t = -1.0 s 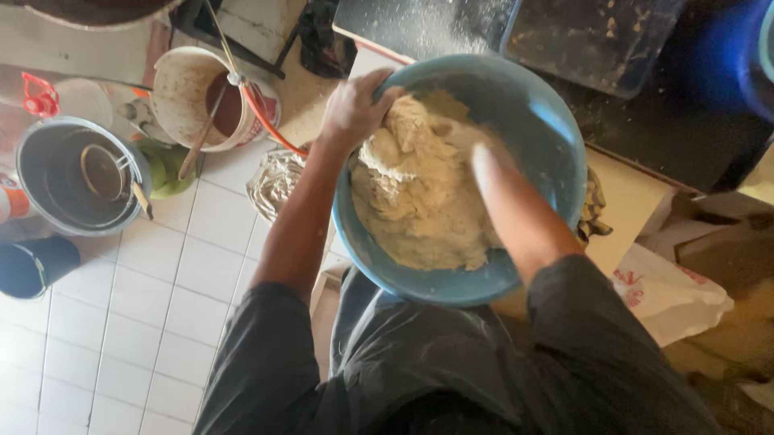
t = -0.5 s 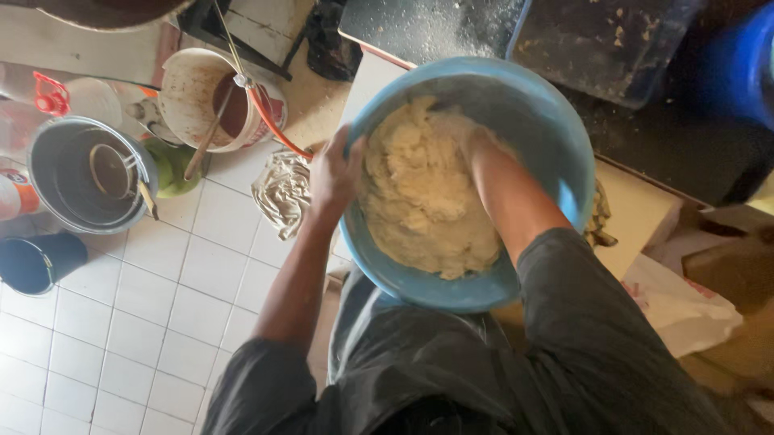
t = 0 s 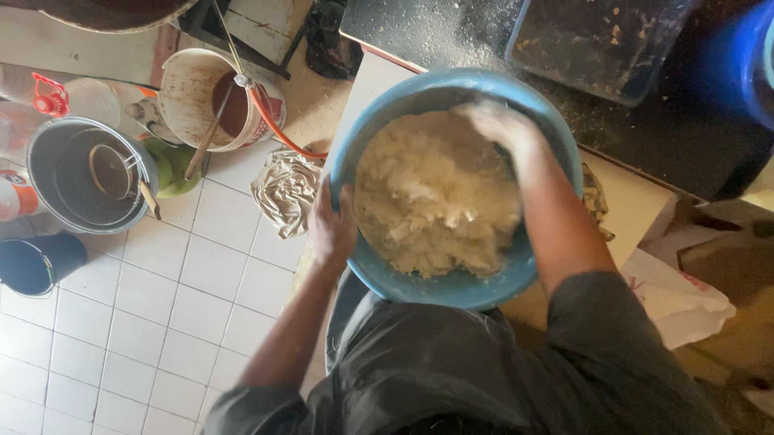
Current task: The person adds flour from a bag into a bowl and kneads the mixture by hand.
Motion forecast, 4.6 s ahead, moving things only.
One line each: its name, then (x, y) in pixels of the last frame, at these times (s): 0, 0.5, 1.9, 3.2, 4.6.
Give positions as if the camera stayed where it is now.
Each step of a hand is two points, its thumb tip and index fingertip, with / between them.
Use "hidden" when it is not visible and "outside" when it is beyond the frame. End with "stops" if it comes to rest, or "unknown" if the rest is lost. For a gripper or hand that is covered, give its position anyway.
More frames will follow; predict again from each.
left hand: (347, 179)/(331, 165) (410, 81)/(395, 47) (407, 134)/(379, 131) (410, 147)/(393, 141) (428, 161)/(390, 151)

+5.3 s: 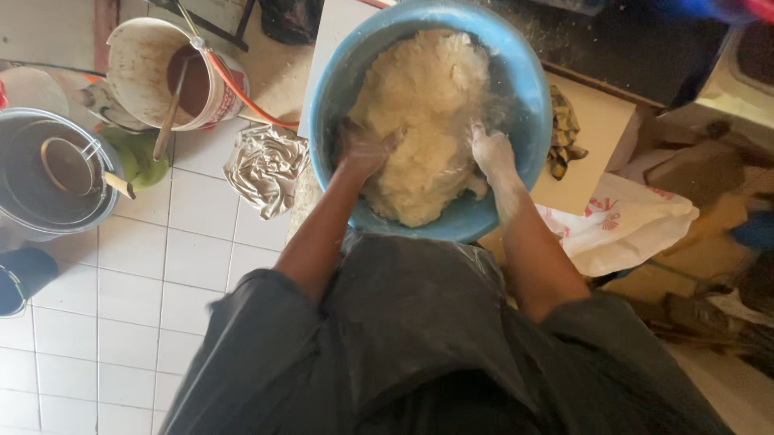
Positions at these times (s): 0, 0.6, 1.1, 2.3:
left hand: (400, 129)/(373, 125) (405, 139)/(388, 129) (418, 145)/(399, 133) (402, 116)/(373, 98)
right hand: (485, 114)/(463, 125) (475, 137)/(444, 137) (438, 124)/(415, 127) (510, 120)/(503, 116)

